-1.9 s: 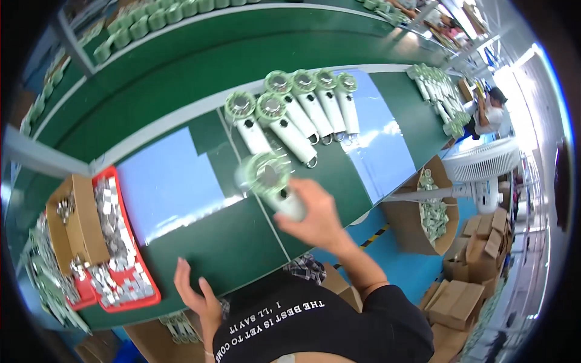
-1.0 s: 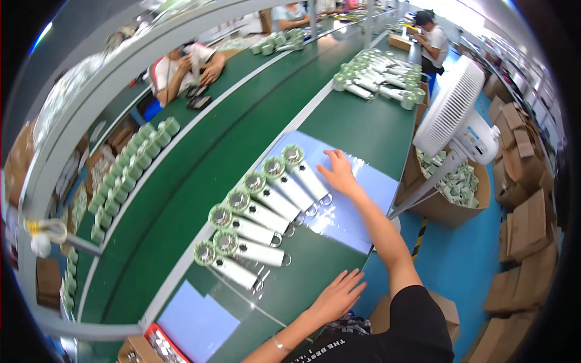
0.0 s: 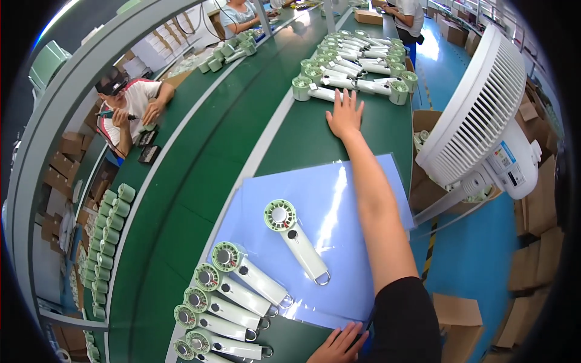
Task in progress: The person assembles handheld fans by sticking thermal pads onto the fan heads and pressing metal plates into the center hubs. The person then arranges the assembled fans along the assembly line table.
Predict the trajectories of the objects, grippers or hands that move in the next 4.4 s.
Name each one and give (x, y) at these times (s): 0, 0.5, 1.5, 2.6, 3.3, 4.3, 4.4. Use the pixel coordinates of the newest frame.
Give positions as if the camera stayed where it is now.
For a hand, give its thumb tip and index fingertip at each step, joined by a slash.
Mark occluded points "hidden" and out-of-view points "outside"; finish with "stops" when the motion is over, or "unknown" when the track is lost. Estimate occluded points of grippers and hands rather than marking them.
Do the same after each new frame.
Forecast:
mint green handheld fan: (317, 92) (318, 101) outside outside stops
left hand: (346, 345)/(356, 331) (357, 340)/(366, 320) outside outside outside outside outside
right hand: (331, 112)/(341, 91) (321, 118)/(334, 110) outside outside outside outside outside

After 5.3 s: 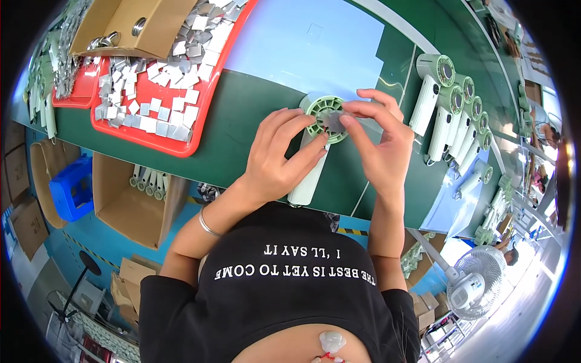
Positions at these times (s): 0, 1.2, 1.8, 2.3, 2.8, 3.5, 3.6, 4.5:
small blue square thermal pad: hidden hidden hidden hidden hidden hidden (379, 64) (325, 126)
left hand: (314, 149)/(323, 136) (315, 148)/(324, 138) (313, 149)/(325, 140) (317, 157)/(315, 117) (312, 146)/(327, 97) stops
right hand: (347, 121)/(347, 107) (330, 119)/(337, 96) (324, 117)/(335, 97) (341, 118)/(347, 93) (382, 67)/(389, 66) (379, 64)/(382, 65) (379, 65)/(384, 65) (334, 131)/(355, 126)

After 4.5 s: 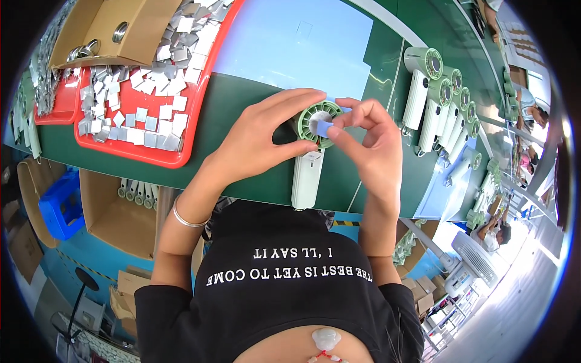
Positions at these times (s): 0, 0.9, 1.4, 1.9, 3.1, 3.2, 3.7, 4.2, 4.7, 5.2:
small square metal plate: hidden hidden hidden hidden (305, 162) (310, 158) (321, 127) (320, 119) (318, 131) (324, 122)
left hand: (311, 149)/(323, 96) (312, 151)/(323, 97) (300, 144)/(308, 92) (162, 125)/(157, 104) (303, 161)/(301, 136) (299, 156)/(296, 126) (315, 151)/(320, 98) (318, 147)/(327, 93) (306, 164)/(303, 103) (315, 158)/(313, 95)
right hand: (329, 131)/(351, 125) (331, 129)/(348, 130) (335, 137)/(349, 128) (373, 142)/(378, 139) (314, 164)/(317, 152) (319, 159)/(323, 145) (329, 135)/(330, 118) (331, 133)/(332, 118) (309, 141)/(314, 127) (321, 129)/(326, 113)

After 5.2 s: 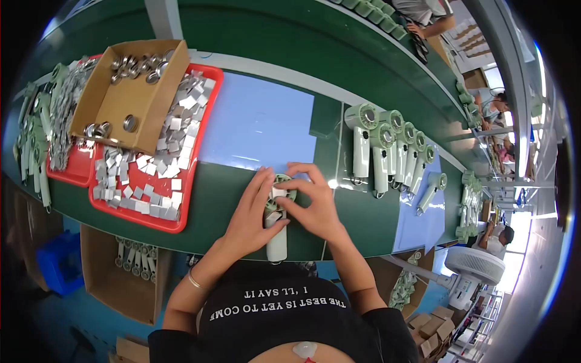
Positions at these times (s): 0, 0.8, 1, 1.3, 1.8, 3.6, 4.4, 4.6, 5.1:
small blue square thermal pad: hidden hidden hidden (311, 142) (309, 142) (276, 192) stops
right hand: (282, 198)/(283, 184) (312, 144)/(315, 143) (313, 144)/(315, 143) (313, 141)/(316, 138) (311, 146)/(321, 143) (285, 199)/(292, 189) (291, 219)/(288, 211) (288, 218)/(284, 210) (285, 208)/(284, 196)

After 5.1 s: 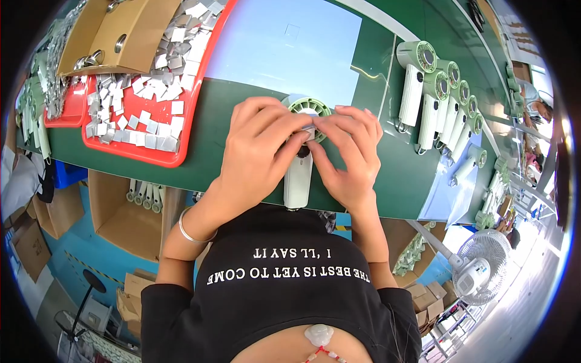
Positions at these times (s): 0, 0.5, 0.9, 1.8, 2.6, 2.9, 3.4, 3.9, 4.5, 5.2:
small blue square thermal pad: hidden hidden hidden hidden hidden hidden hidden hidden (354, 77) (347, 100)
left hand: (297, 134)/(304, 118) (308, 138)/(304, 81) (308, 148)/(314, 94) (305, 141)/(312, 97) (300, 146)/(302, 102) (297, 144)/(299, 103) (306, 149)/(297, 98) (304, 150)/(298, 99) stops
right hand: (315, 141)/(317, 125) (318, 135)/(318, 122) (320, 133)/(318, 117) (309, 126)/(327, 128) (301, 133)/(318, 129) (297, 131)/(313, 126) (330, 119)/(340, 117) (358, 85)/(363, 79) (355, 80)/(360, 81) (352, 104)/(373, 99)

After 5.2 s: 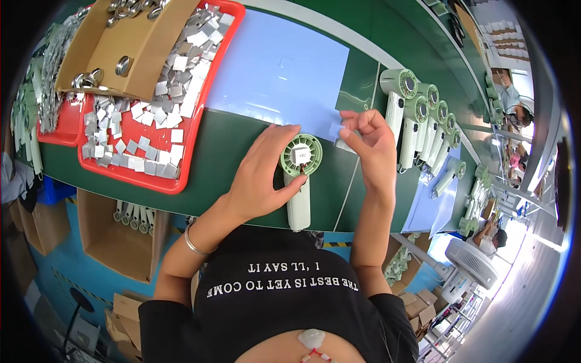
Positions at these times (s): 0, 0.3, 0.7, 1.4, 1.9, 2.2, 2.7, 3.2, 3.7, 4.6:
small blue square thermal pad: (335, 131) (307, 160) (299, 157) (301, 156) (300, 153) (300, 155) (300, 155) (300, 155) (300, 155) hidden
round shiny metal cap: hidden hidden hidden hidden hidden hidden hidden hidden (297, 206) (300, 148)
left hand: (298, 175)/(295, 129) (299, 176)/(297, 128) (300, 177)/(300, 129) (300, 177)/(300, 130) (301, 175)/(300, 128) (190, 117)/(152, 64) (119, 65)/(130, 40) (115, 59)/(115, 55) (291, 197)/(299, 184) (298, 187)/(281, 152)
right hand: (338, 132)/(357, 128) (313, 163)/(337, 153) (310, 159)/(332, 153) (311, 157)/(332, 153) (310, 158)/(322, 147) (325, 169)/(339, 139) (343, 169)/(350, 155) (337, 170)/(341, 159) (299, 215)/(307, 200) (302, 156)/(303, 136)

